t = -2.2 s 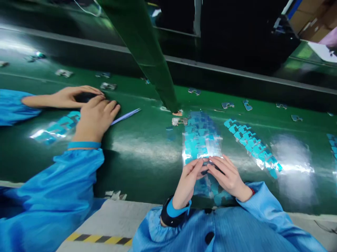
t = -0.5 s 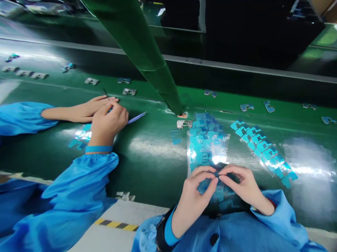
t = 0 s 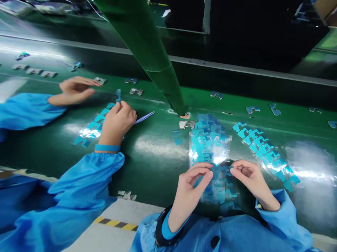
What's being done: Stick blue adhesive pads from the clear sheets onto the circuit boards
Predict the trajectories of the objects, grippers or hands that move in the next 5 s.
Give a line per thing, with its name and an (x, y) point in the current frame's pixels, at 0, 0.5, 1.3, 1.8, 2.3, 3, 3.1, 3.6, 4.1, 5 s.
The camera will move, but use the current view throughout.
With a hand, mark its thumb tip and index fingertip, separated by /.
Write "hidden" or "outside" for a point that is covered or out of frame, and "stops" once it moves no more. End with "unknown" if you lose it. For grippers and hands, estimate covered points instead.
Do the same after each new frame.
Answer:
circuit board with metal shields: (186, 125) (186, 123) (181, 130) (208, 158) (215, 166) (216, 167) (214, 168) (211, 168) stops
blue adhesive pad: (222, 167) (222, 164) (226, 159) (245, 158) (235, 163) (222, 166) (220, 168) (217, 168) stops
left hand: (212, 172)/(213, 177) (188, 128)/(184, 123) (182, 125)/(176, 124) (203, 157)/(201, 148) (211, 164)/(211, 156) (211, 175)/(212, 157) (211, 177)/(212, 157) (212, 177)/(209, 157) stops
right hand: (229, 170)/(230, 170) (234, 166)/(234, 169) (242, 166)/(239, 166) (258, 163)/(259, 164) (247, 162)/(249, 161) (235, 165)/(237, 163) (233, 167)/(236, 164) (231, 165)/(234, 164) stops

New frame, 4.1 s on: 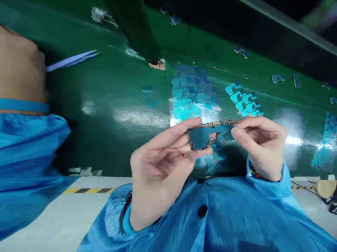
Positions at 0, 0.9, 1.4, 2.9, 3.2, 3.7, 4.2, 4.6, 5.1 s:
circuit board with metal shields: (210, 134) (210, 135) (211, 134) (208, 133) (208, 132) (207, 133) (207, 131) (206, 130) (202, 132)
blue adhesive pad: (211, 135) (212, 136) (212, 135) (208, 134) (209, 133) (208, 133) (207, 131) (206, 130) (203, 134)
left hand: (205, 147)/(201, 120) (205, 149)/(199, 120) (204, 146)/(201, 118) (207, 143)/(201, 119) (206, 141)/(201, 118) (195, 147)/(196, 119) (206, 137)/(200, 117) (207, 134)/(199, 118) (205, 133)/(195, 133)
right hand: (230, 132)/(234, 131) (231, 132)/(235, 132) (229, 132)/(234, 130) (227, 131)/(231, 128) (227, 131)/(231, 128) (226, 130)/(230, 128) (225, 130)/(230, 128) (224, 130)/(228, 128) (222, 134)/(223, 132)

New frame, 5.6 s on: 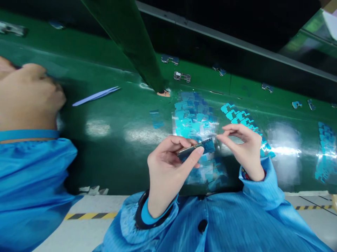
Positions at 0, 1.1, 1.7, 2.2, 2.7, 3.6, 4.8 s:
circuit board with metal shields: (196, 149) (204, 146) (226, 154) (230, 152) (220, 135) hidden (260, 93)
circuit board with metal shields: (182, 77) (182, 77) (182, 77) (182, 77) (182, 77) (210, 86) (177, 162)
blue adhesive pad: (196, 150) (204, 145) (225, 154) (230, 155) (219, 137) hidden (260, 93)
left hand: (204, 148)/(191, 151) (193, 143)/(195, 136) (224, 167)/(217, 169) (229, 161)/(219, 162) (219, 143)/(215, 144) (195, 134)/(191, 125) (191, 136)/(184, 149)
right hand: (217, 138)/(222, 132) (217, 148)/(216, 151) (222, 135)/(219, 141) (232, 132)/(220, 144) (224, 124)/(223, 135) (208, 94)/(210, 92) (209, 173)/(201, 163)

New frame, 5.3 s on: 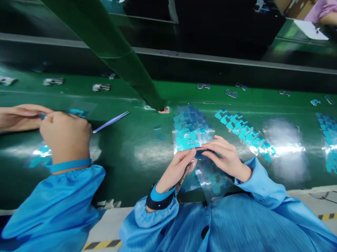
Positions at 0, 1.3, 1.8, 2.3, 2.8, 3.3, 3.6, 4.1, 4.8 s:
circuit board with metal shields: (182, 178) (179, 182) (190, 155) (202, 151) (198, 154) (194, 156) stops
blue adhesive pad: (200, 151) (199, 152) (210, 138) (207, 152) (205, 157) stops
left hand: (199, 148)/(193, 168) (192, 154)/(183, 174) (188, 145)/(191, 146) (198, 157)/(197, 145) (196, 167)/(196, 148) stops
right hand: (204, 153)/(200, 148) (212, 150)/(211, 144) (223, 139)/(220, 140) (221, 146)/(223, 145) (218, 151)/(221, 148) (217, 153)/(219, 150) stops

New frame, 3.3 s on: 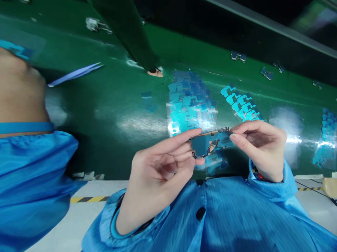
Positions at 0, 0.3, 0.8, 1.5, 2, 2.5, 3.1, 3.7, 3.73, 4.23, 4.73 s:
circuit board with metal shields: (210, 142) (210, 143) (211, 142) (210, 142) (210, 141) (209, 140) (209, 140) (206, 140) (206, 140) (200, 139) (209, 122)
blue adhesive pad: (211, 143) (211, 143) (211, 143) (211, 142) (211, 142) (210, 141) (210, 140) (205, 141) (206, 141) (201, 140) (209, 122)
left hand: (200, 155)/(203, 130) (200, 156)/(204, 131) (200, 155)/(204, 130) (201, 154)/(202, 130) (198, 153)/(202, 130) (203, 152)/(201, 129) (203, 149)/(202, 130) (206, 147)/(202, 136) (206, 147)/(202, 137) (206, 141)/(199, 138) (218, 114)/(209, 111)
right hand: (228, 138)/(233, 136) (228, 138)/(233, 138) (229, 137)/(232, 136) (228, 137)/(232, 136) (227, 136)/(230, 136) (226, 135)/(230, 135) (226, 135)/(230, 135) (224, 136)/(227, 137) (223, 136)/(226, 137) (220, 129)/(224, 128) (225, 110)/(227, 121)

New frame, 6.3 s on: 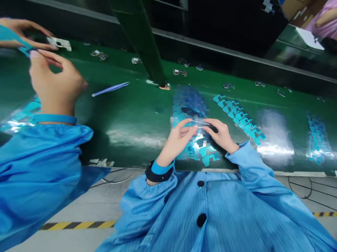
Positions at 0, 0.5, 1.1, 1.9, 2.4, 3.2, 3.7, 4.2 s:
blue adhesive pad: hidden hidden hidden (196, 111) (236, 102) (232, 110) (288, 128) (303, 120)
clear plastic backing sheet: (196, 125) (196, 125) (198, 130) (192, 121) (199, 123) (214, 114) (276, 138) (273, 127)
left hand: (198, 127)/(194, 122) (192, 128)/(191, 131) (196, 131)/(195, 130) (201, 116)/(200, 121) (213, 120)/(218, 121) (206, 95)/(208, 94) (217, 102)/(219, 99) (221, 105)/(220, 106)
right hand: (204, 129)/(201, 122) (205, 128)/(205, 114) (204, 135)/(203, 119) (200, 119)/(195, 112) (244, 98)/(238, 109) (234, 106)/(230, 118) (291, 125)/(289, 131) (302, 114)/(306, 123)

